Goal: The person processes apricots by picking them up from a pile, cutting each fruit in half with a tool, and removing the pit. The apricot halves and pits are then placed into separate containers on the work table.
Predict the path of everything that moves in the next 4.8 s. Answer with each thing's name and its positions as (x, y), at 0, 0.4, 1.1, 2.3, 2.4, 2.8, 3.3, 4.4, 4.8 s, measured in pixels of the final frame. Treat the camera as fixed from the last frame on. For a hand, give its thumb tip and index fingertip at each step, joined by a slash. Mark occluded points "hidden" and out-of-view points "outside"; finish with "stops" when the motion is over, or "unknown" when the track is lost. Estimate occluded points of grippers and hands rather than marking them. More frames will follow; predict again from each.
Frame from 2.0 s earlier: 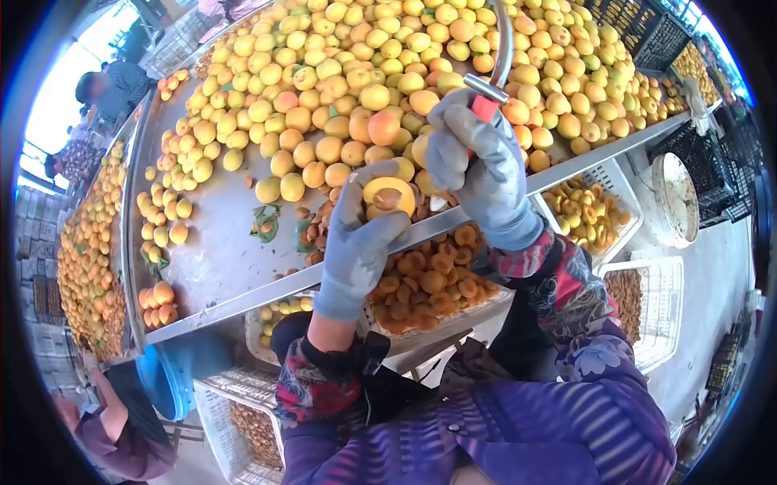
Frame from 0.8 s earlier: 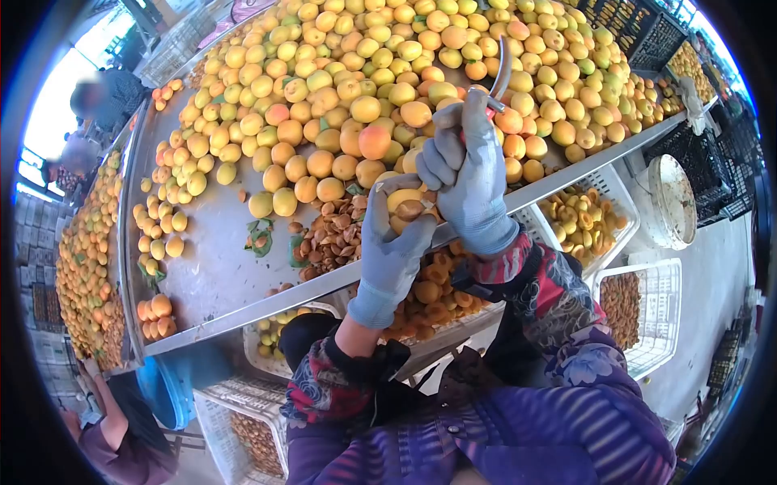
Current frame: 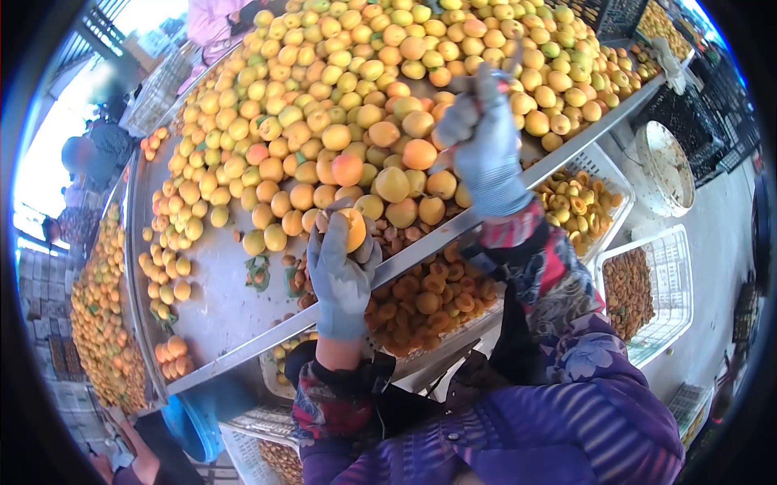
red-handled curved knife: (505, 80) (398, 113) (333, 201) (349, 226) (348, 223) (373, 169) (346, 232) stops
yellow-orange apricot half: (347, 230) (363, 255) hidden hidden hidden hidden hidden hidden hidden
large red-blushed apricot: (347, 169) (347, 169) (345, 207) (339, 222) (339, 222) (318, 213) (326, 212) (332, 211) (333, 210)
left hand: (335, 217)/(345, 204) (368, 247)/(372, 231) (324, 236)/(314, 198) (346, 240)/(321, 207) (346, 240)/(323, 210) (305, 224)/(295, 197) (304, 234)/(300, 191) (304, 238)/(295, 199) (306, 234)/(302, 200)
right hand: (487, 71)/(461, 93) (381, 122)/(395, 126) (347, 241)/(322, 194) (355, 241)/(359, 240) (355, 240)/(363, 240) (372, 186)/(384, 190) (351, 250)/(361, 244) (347, 249)/(362, 233) (347, 251)/(362, 233)

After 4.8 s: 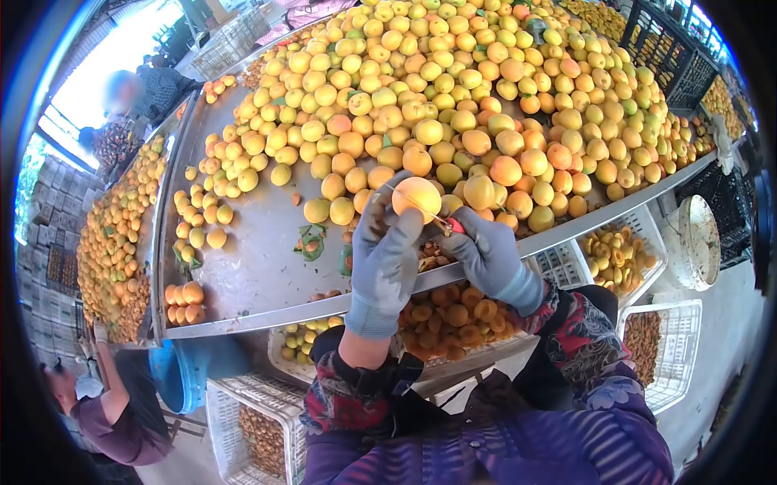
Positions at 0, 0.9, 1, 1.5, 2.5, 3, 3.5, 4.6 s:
red-handled curved knife: (443, 224) (439, 227) (437, 225) (474, 181) (502, 174) (506, 167) (480, 186) (569, 154)
large red-blushed apricot: (416, 200) (407, 204) (405, 203) (457, 216) (481, 214) (487, 204) (445, 230) (488, 249)
orange apricot half: hidden hidden hidden hidden (431, 226) (477, 263) hidden hidden
brown apricot pit: hidden hidden hidden hidden (482, 216) (488, 205) hidden (493, 250)
left hand: (417, 213)/(409, 179) (421, 220)/(394, 176) (423, 220)/(388, 175) (469, 231)/(451, 186) (404, 208)/(445, 204) (475, 257)/(470, 220) (463, 242)/(444, 193) (507, 267)/(500, 218)
right hand: (440, 241)/(454, 229) (435, 247)/(454, 234) (434, 246)/(452, 233) (468, 208)/(452, 190) (503, 190)/(466, 201) (510, 182)/(487, 204) (480, 205)/(459, 200) (573, 162)/(528, 178)

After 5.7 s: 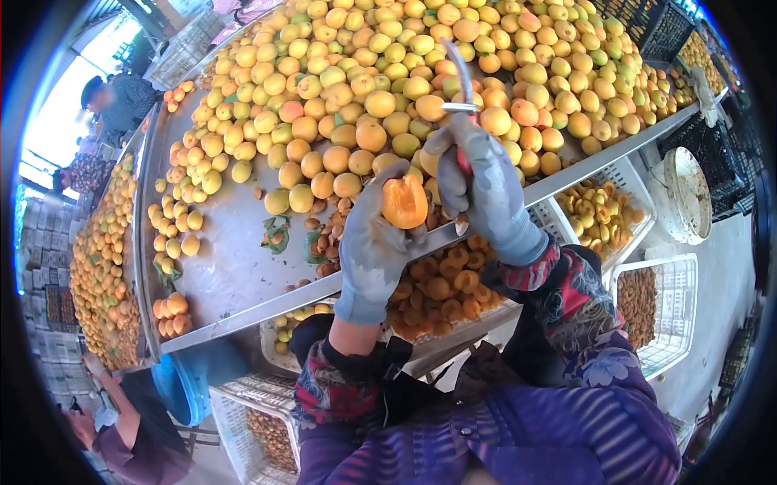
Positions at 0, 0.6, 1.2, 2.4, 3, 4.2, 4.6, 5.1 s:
red-handled curved knife: (463, 108) (393, 192) (412, 201) (402, 187) (416, 171) (482, 112) (477, 116) (491, 111)
large red-blushed apricot: (404, 202) (367, 188) (358, 203) (339, 217) (517, 438) hidden (483, 302) (368, 181)
left hand: (367, 181)/(408, 169) (363, 195)/(351, 160) (346, 198)/(348, 166) (322, 225)/(331, 187) (478, 417)/(545, 328) outside/(584, 431) (411, 365)/(504, 245) (336, 207)/(367, 152)
right hand: (459, 124)/(434, 155) (403, 204)/(403, 225) (425, 218)/(427, 193) (407, 204)/(412, 188) (422, 186)/(427, 184) (481, 124)/(477, 142) (474, 128)/(480, 148) (484, 129)/(498, 122)

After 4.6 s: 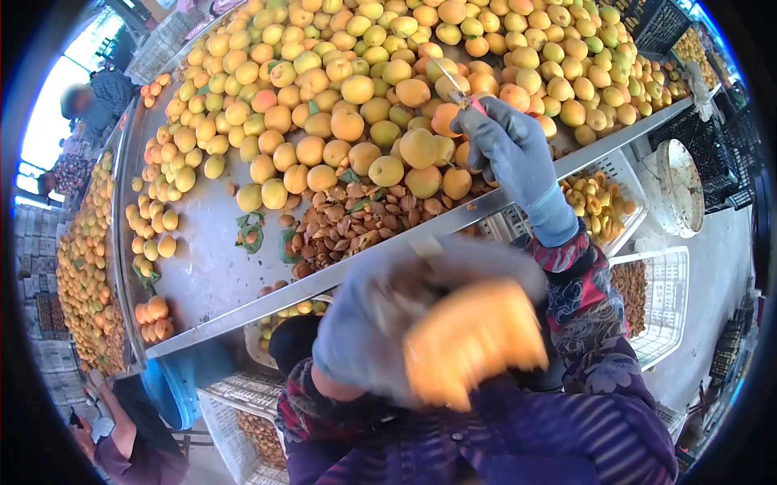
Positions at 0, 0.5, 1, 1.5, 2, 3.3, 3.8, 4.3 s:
red-handled curved knife: (465, 101) (480, 96) (427, 115) (426, 117) (492, 79) (239, 204) (146, 307) (135, 319)
large red-blushed apricot: (474, 342) (336, 179) (313, 180) (331, 172) (327, 171) (206, 246) (113, 292) (112, 288)
large orange apricot: (448, 119) (448, 119) (448, 119) (457, 123) (468, 127) (282, 232) (168, 316) (168, 316)
left hand: (386, 411)/(501, 267) (298, 213)/(336, 145) (278, 212)/(317, 154) (300, 198)/(331, 144) (295, 198)/(330, 148) (247, 292)/(173, 201) (129, 318)/(100, 267) (118, 311)/(104, 265)
right hand: (461, 115)/(467, 137) (471, 115)/(487, 109) (448, 134)/(452, 108) (453, 139)/(457, 106) (496, 101)/(449, 112) (244, 208)/(252, 212) (170, 327)/(184, 327) (138, 342)/(150, 341)

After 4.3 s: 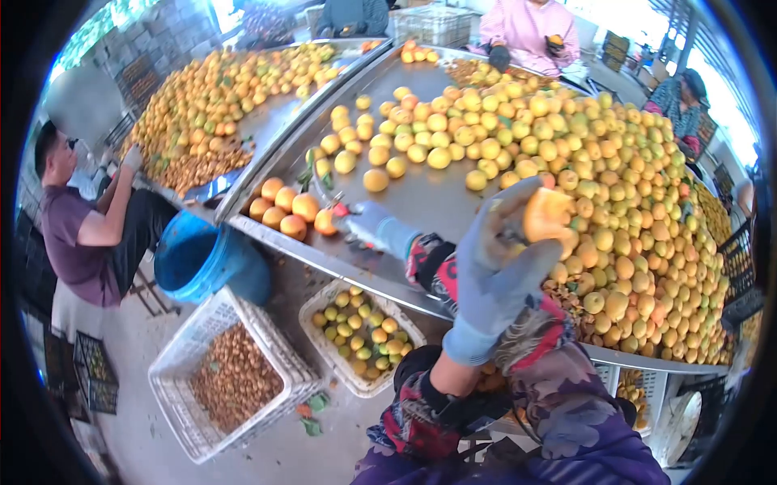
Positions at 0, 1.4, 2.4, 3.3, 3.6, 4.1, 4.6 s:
red-handled curved knife: (335, 204) (662, 298) (675, 299) (668, 296) (655, 296) stops
large red-blushed apricot: (550, 219) (652, 295) (678, 395) hidden hidden hidden hidden
small red-blushed apricot: hidden (662, 309) (667, 307) (660, 306) (646, 301) (640, 300) hidden
left hand: (553, 244)/(529, 185) (651, 307)/(650, 270) (670, 393)/(679, 384) (655, 326)/(658, 300) (638, 311)/(634, 284) (633, 294)/(635, 281) (613, 300)/(616, 297)
right hand: (313, 222)/(317, 235) (656, 319)/(664, 305) (673, 309)/(657, 308) (665, 307)/(648, 303) (651, 308)/(642, 299) (653, 311)/(642, 307) (647, 313)/(653, 307)

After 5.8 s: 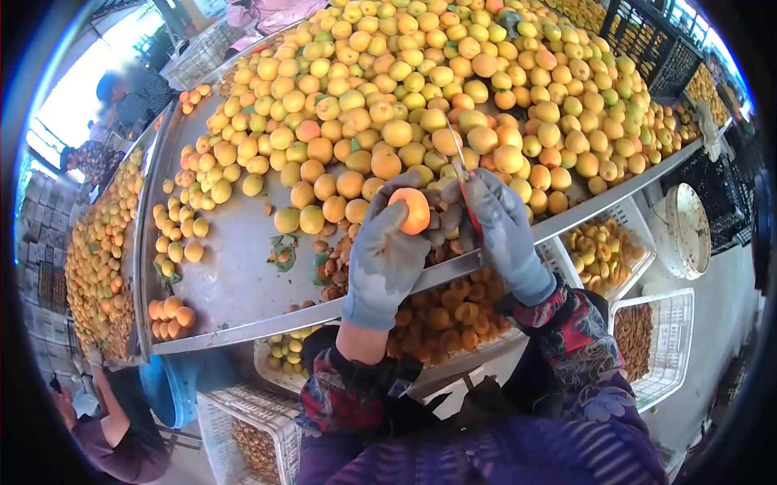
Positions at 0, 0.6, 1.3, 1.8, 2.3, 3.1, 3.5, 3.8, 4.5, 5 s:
red-handled curved knife: (464, 173) (418, 238) (415, 239) (417, 241) (420, 238) (413, 239) stops
small red-blushed apricot: (409, 211) (373, 210) (373, 214) (374, 216) (381, 219) (378, 212) (367, 204) (367, 204) (359, 207) (364, 203)
left hand: (385, 195)/(411, 178) (370, 228)/(382, 172) (399, 226)/(377, 177) (399, 222)/(378, 177) (410, 230)/(381, 181) (369, 211)/(368, 175) (347, 202)/(367, 181) (337, 199)/(366, 179) (325, 200)/(362, 188) (327, 199)/(369, 182)
right hand: (473, 181)/(449, 199) (437, 246)/(429, 266) (425, 250)/(424, 263) (428, 252)/(423, 263) (427, 250)/(421, 261) (416, 254)/(423, 249) (417, 251)/(428, 244) (417, 254)/(430, 244) stops

